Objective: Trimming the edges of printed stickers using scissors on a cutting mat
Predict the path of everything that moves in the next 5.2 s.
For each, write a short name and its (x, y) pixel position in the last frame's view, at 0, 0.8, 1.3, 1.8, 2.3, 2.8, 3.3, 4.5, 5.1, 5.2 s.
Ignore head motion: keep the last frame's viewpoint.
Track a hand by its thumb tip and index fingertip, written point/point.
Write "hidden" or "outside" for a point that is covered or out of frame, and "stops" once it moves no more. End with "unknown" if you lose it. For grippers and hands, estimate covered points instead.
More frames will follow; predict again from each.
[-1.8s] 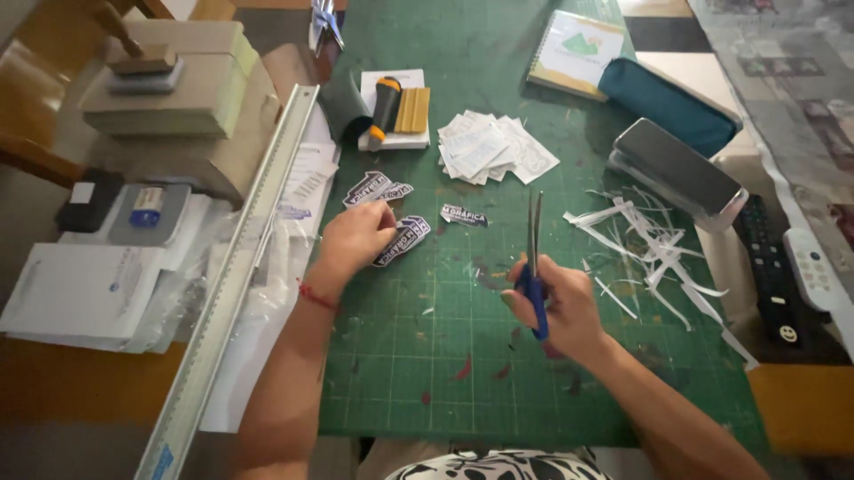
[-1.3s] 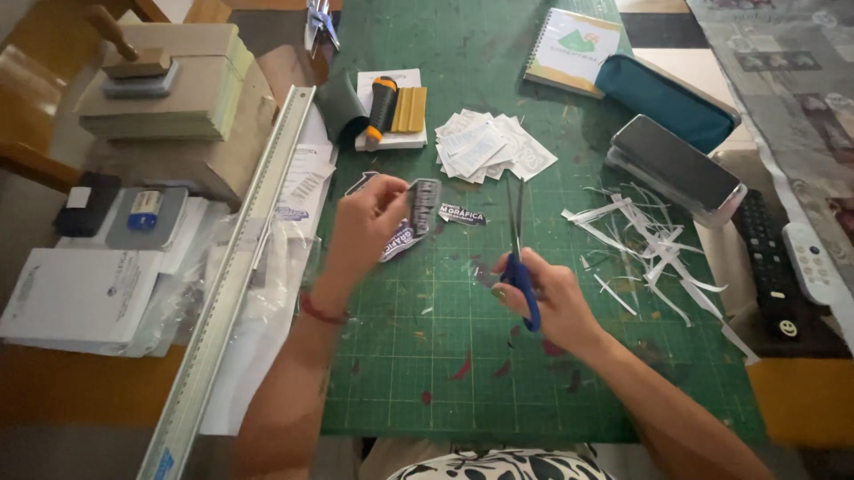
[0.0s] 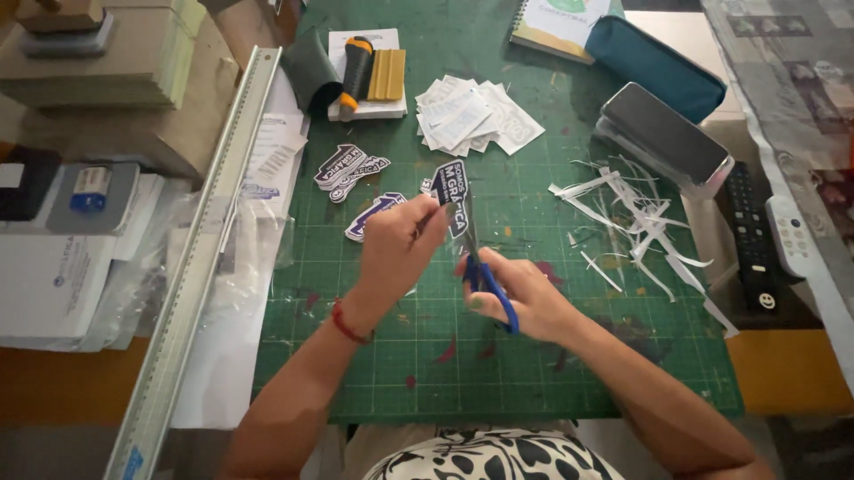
black printed M Gráfica sticker: (454, 196) (453, 196) (451, 194) (456, 187) (463, 190) (466, 191) (474, 190) (463, 198) stops
left hand: (442, 213)/(439, 230) (448, 212)/(444, 237) (444, 208)/(444, 236) (447, 217)/(449, 226) (451, 216)/(446, 238) (445, 214)/(446, 229) (450, 213)/(450, 230) (459, 222)/(452, 247) (459, 225)/(448, 252) (458, 224)/(444, 252)
right hand: (463, 304)/(463, 292) (464, 296)/(466, 284) (466, 300)/(471, 287) (466, 297)/(476, 288) (463, 302)/(475, 290) (464, 298)/(474, 291) (465, 299)/(471, 289) (476, 292)/(467, 276) stops

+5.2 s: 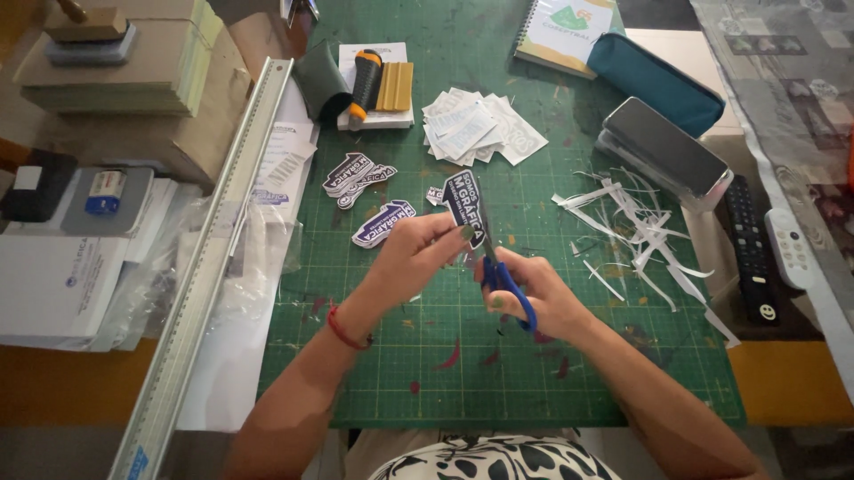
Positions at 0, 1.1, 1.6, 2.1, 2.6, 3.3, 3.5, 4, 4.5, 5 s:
left hand: (465, 232)/(452, 259) (470, 241)/(460, 266) (469, 239)/(454, 265) (473, 241)/(458, 268) (473, 241)/(460, 264) (476, 240)/(476, 252) (475, 244)/(473, 251) (459, 225)/(459, 247) stops

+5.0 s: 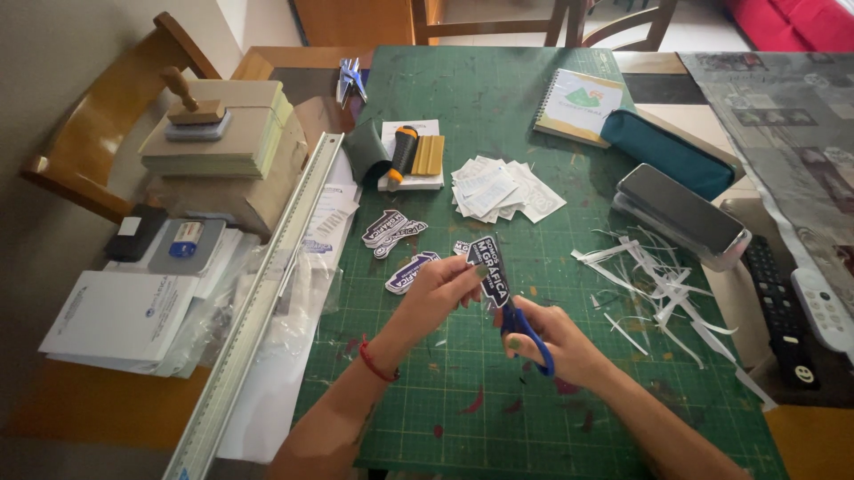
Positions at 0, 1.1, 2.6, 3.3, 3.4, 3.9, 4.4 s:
left hand: (480, 272)/(480, 292) (479, 271)/(480, 291) (485, 276)/(478, 248) (476, 271)/(484, 235) stops

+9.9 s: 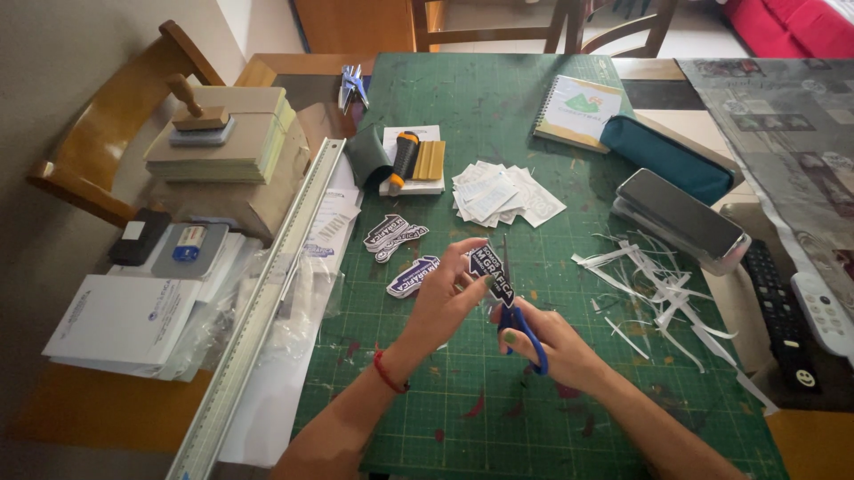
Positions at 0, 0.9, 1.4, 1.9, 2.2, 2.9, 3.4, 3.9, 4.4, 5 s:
left hand: (486, 284)/(482, 241) (486, 284)/(482, 241) (488, 282)/(482, 240) (481, 278)/(474, 253) (484, 280)/(475, 250) (484, 281)/(488, 264) (477, 279)/(485, 258) (473, 269)/(472, 253) (474, 266)/(470, 249) (475, 269)/(480, 250)

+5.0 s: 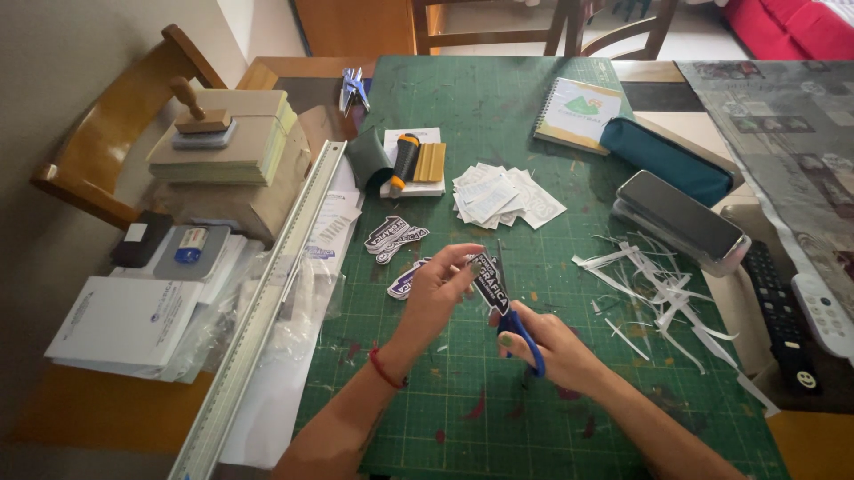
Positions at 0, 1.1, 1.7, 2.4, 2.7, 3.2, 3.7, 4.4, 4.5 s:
blue-handled scissors: (508, 311) (509, 307) (552, 286) (539, 296) (550, 290) (558, 286) (558, 287) (553, 291) (549, 292)
black printed M Gráfica sticker: (488, 281) (471, 265) (499, 310) stops
left hand: (475, 270)/(480, 251) (462, 254)/(459, 246) (500, 302)/(510, 271) (500, 304)/(513, 270) (501, 301)/(512, 278) (502, 306)/(503, 298) stops
right hand: (497, 337)/(498, 338) (504, 331)/(493, 324) (515, 310)/(533, 283) (513, 318)/(523, 291) (521, 313)/(532, 288) (523, 308)/(537, 283) (524, 308)/(538, 282) (519, 311)/(534, 284) (513, 316)/(528, 291)

